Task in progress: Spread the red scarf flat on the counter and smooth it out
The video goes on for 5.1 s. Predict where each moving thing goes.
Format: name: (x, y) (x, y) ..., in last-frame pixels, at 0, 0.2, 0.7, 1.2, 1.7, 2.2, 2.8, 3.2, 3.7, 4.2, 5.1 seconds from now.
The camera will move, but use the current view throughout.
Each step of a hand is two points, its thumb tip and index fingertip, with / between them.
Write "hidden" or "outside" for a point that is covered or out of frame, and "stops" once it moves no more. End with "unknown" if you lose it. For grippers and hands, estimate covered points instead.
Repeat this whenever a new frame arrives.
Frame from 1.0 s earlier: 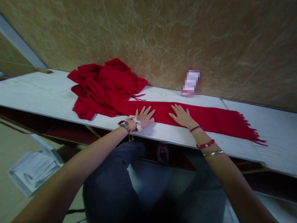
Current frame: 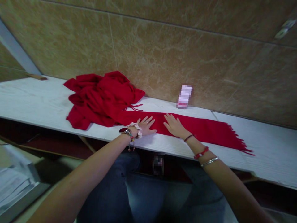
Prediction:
left hand: (156, 131)/(154, 120) (156, 131)/(154, 120) (154, 131)/(154, 121) (147, 129)/(147, 122) (149, 124)/(149, 122) (148, 127)/(149, 123) (148, 128)/(147, 124) (147, 128)/(145, 123) (148, 130)/(148, 121) (146, 127)/(148, 123) (141, 121)/(143, 116)
right hand: (166, 124)/(165, 117) (174, 126)/(172, 120) (181, 122)/(180, 117) (152, 112)/(150, 112) (150, 113)/(148, 112) (147, 113)/(145, 112) (146, 115)/(144, 115) (149, 114)/(145, 114) (148, 108)/(147, 109) (145, 110)/(145, 109) (158, 120)/(156, 115)

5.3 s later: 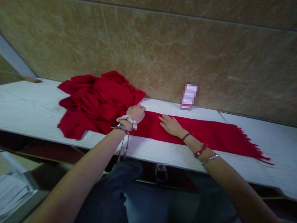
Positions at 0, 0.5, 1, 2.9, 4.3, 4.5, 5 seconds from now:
left hand: (143, 112)/(144, 111) (136, 114)/(138, 115) (138, 112)/(137, 110) (129, 111)/(133, 107) (126, 117)/(129, 119) (125, 117)/(126, 114) (130, 100)/(132, 100)

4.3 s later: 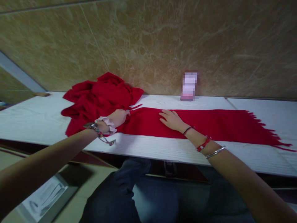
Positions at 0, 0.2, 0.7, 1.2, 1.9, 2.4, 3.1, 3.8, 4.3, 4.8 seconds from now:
left hand: (126, 117)/(129, 119) (125, 117)/(126, 114) (127, 99)/(129, 99) (137, 117)/(136, 112) (148, 117)/(141, 112) (151, 118)/(144, 112) unknown

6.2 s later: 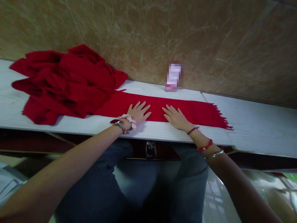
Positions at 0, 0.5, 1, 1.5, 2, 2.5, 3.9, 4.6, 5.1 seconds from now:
red fringed scarf: (139, 105) (139, 105) (139, 105) (139, 105) (139, 105) (139, 105) (143, 108) (147, 104) (199, 95)
left hand: (150, 112)/(149, 106) (140, 112)/(138, 104) (136, 111)/(135, 104) (128, 109)/(127, 102) (132, 112)/(131, 104) (140, 108)/(140, 102) (153, 99)/(153, 97) (156, 89)/(157, 89) unknown
right hand: (165, 115)/(163, 108) (187, 114)/(186, 108) (155, 116)/(153, 109) (155, 112)/(155, 104) (168, 114)/(165, 107) (161, 113)/(160, 105) (158, 119)/(151, 118) (161, 113)/(160, 115) (228, 103)/(219, 96)

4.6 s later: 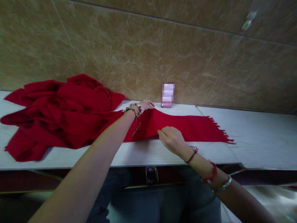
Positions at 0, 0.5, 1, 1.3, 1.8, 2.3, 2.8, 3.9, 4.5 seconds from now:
red fringed scarf: (145, 125) (193, 115) (203, 130) (204, 132) (205, 125) (203, 124) (203, 126) stops
right hand: (160, 134)/(159, 136) (225, 119)/(215, 113) (230, 136)/(221, 129) (229, 134)/(220, 129) (234, 130)/(224, 128) (231, 133)/(221, 131) (231, 138)/(221, 134) (230, 137)/(222, 136) (226, 140)/(219, 137)

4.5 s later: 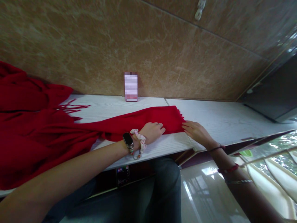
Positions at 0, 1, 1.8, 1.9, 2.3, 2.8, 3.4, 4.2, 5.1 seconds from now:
red fringed scarf: (163, 118) (163, 119) (163, 120) (165, 120) (160, 124) (160, 124) (160, 124) (160, 122) (158, 123)
left hand: (161, 133)/(161, 132) (160, 133)/(163, 131) (160, 135)/(160, 134) (164, 131)/(161, 130) (160, 118)/(159, 112) (161, 123)/(160, 114) (156, 121)/(156, 113) (151, 132)/(161, 126) (138, 141)/(157, 138)
right hand: (185, 130)/(180, 128) (187, 131)/(182, 129) (185, 132)/(183, 132) (183, 126)/(181, 126) (165, 115)/(163, 110) (173, 114)/(172, 110) (166, 116)/(164, 111) stops

